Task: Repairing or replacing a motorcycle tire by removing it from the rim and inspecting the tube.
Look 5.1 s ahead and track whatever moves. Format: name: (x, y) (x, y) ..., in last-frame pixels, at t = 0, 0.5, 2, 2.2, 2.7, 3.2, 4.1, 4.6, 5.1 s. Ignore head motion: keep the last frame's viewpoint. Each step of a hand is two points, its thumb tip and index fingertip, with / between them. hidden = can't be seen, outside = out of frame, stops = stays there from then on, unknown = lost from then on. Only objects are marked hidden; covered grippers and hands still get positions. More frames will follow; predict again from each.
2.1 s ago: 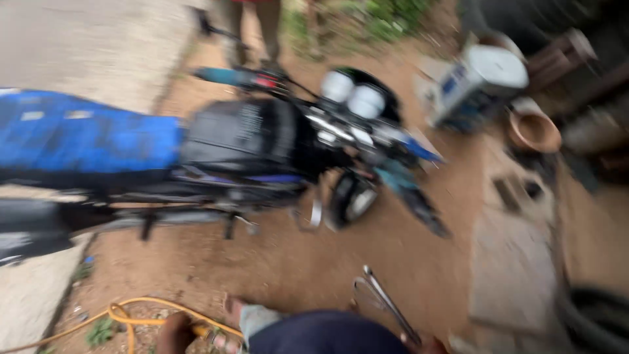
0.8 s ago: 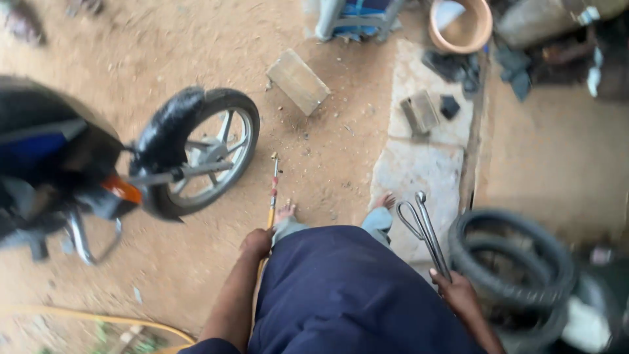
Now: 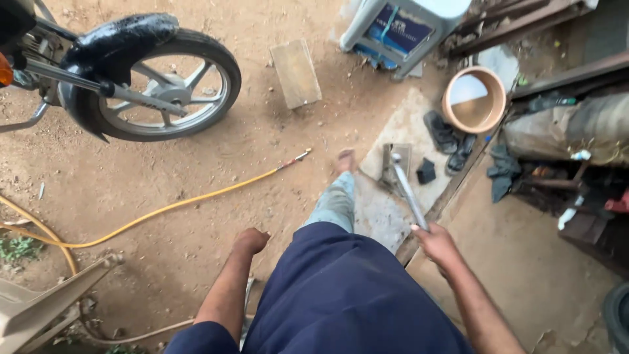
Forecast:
metal tire lever and wrench: (408, 194) (385, 140) (266, 168) (251, 195) (291, 146) (250, 76) stops
low wooden seat block: (296, 74) (296, 74) (296, 74) (296, 74) (296, 74) (296, 74) (308, 81) hidden hidden
motorcycle front wheel: (165, 90) (165, 90) (165, 90) (165, 90) (165, 90) (165, 90) (176, 132) (192, 165) (191, 174)
left hand: (268, 232)/(257, 235) (296, 206)/(289, 212) (322, 185)/(319, 191) (329, 203)/(326, 208) (317, 226)/(313, 228) (294, 208)/(292, 213) (207, 199)/(190, 210) (211, 198)/(194, 211) (200, 204)/(182, 218)
right hand: (413, 227)/(419, 238) (406, 160)/(413, 165) (278, 164)/(279, 163) (260, 191)/(263, 192) (294, 151)/(298, 153) (292, 110)/(295, 98) (289, 83)/(297, 72) (323, 96)/(328, 92) unknown

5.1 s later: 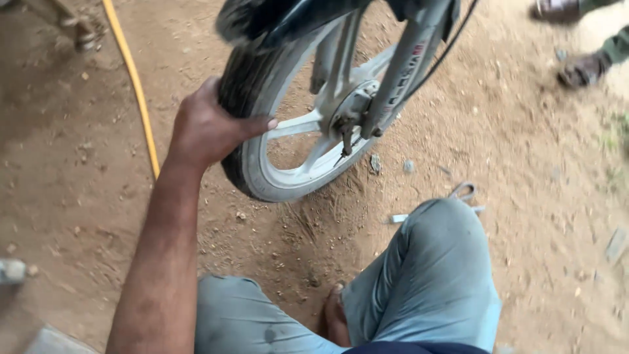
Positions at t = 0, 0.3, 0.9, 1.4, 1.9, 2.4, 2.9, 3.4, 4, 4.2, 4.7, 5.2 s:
motorcycle front wheel: (336, 106) (316, 99) (315, 93) (320, 93) (330, 92) (340, 102) (332, 97) (338, 104) (333, 97) (338, 103) (309, 101) (307, 98)
left hand: (273, 122)/(240, 91) (252, 123)/(219, 83) (259, 175)/(200, 172) (266, 185)/(241, 176) (269, 183)/(246, 174) (262, 176)/(171, 145) (253, 174)/(216, 159) (257, 183)/(230, 171) (307, 186)/(309, 194) (344, 155)/(352, 156) (276, 165)/(273, 167) (279, 169)/(271, 170)

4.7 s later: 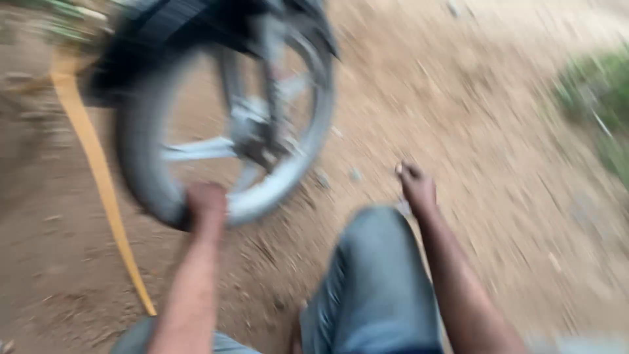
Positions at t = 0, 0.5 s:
right hand: (398, 171)/(400, 174) (438, 253)/(439, 252)

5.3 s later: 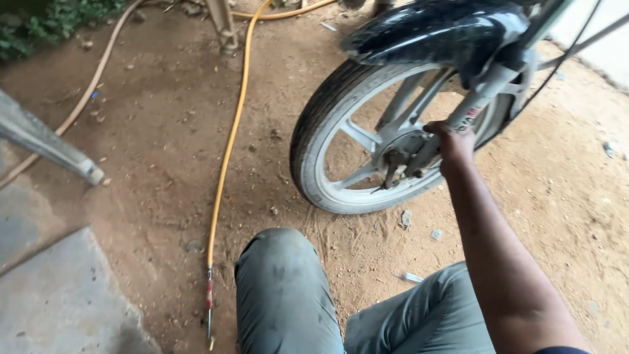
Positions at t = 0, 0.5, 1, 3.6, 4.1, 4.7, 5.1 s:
red and white glue tube: hidden hidden hidden (506, 351) outside (484, 349) (510, 341)
right hand: (431, 127)/(434, 125) (421, 131)/(434, 127) (432, 214)/(414, 165) outside outside outside outside

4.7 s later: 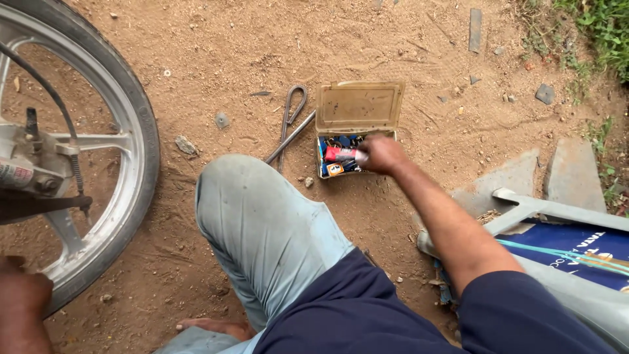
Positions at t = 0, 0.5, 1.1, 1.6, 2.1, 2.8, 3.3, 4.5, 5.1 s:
motorcycle front wheel: (27, 155) (27, 155) (27, 155) (27, 155) (27, 155) (36, 153) (36, 158) (41, 153) (41, 158)
red and white glue tube: (346, 155) (360, 121) stops
small metal valve tool: hidden hidden hidden (223, 96) (148, 240) (144, 247) (134, 256) (136, 242) (144, 238)
left hand: (41, 271)/(15, 264) (48, 265)/(28, 260) (37, 256)/(40, 260) (39, 247)/(38, 244) (47, 254)/(51, 254) (35, 259)/(38, 259) (44, 261)/(35, 264) (42, 263)/(42, 260) (50, 256)/(56, 257)
right hand: (360, 163)/(361, 152) (376, 136)/(377, 134) (361, 148)/(359, 143) (234, 113)/(238, 113) (142, 247)/(147, 241) (150, 255)/(140, 252) (135, 264)/(133, 253) (138, 245)/(131, 241) (141, 245)/(136, 242)

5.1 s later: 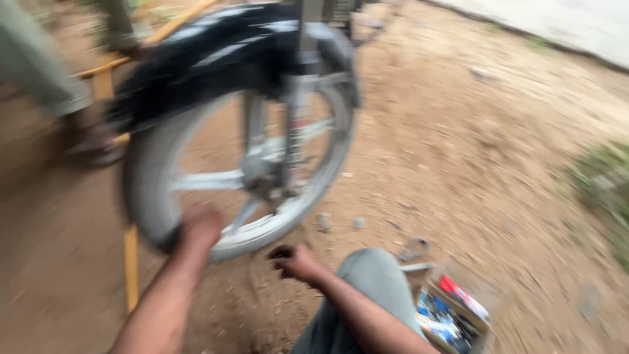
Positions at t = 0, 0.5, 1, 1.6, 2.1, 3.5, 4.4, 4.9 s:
motorcycle front wheel: (254, 167) (243, 168) (251, 166) (251, 169) (255, 166) (242, 177) stops
small metal valve tool: (278, 260) (274, 259) (277, 255) (280, 260) hidden (215, 231) stops
left hand: (209, 224)/(208, 227) (210, 218)/(207, 218) (215, 212)/(209, 214) (214, 218)/(211, 219) (232, 232)/(222, 230) (187, 260)/(184, 263) (208, 232)/(208, 233) (207, 231)/(202, 223)
right hand: (275, 263)/(270, 258) (274, 263)/(270, 258) (277, 260)/(272, 255) (280, 264)/(277, 258) (277, 257)/(271, 253) (215, 220)/(213, 221) (211, 231)/(214, 230) (212, 232)/(210, 232)

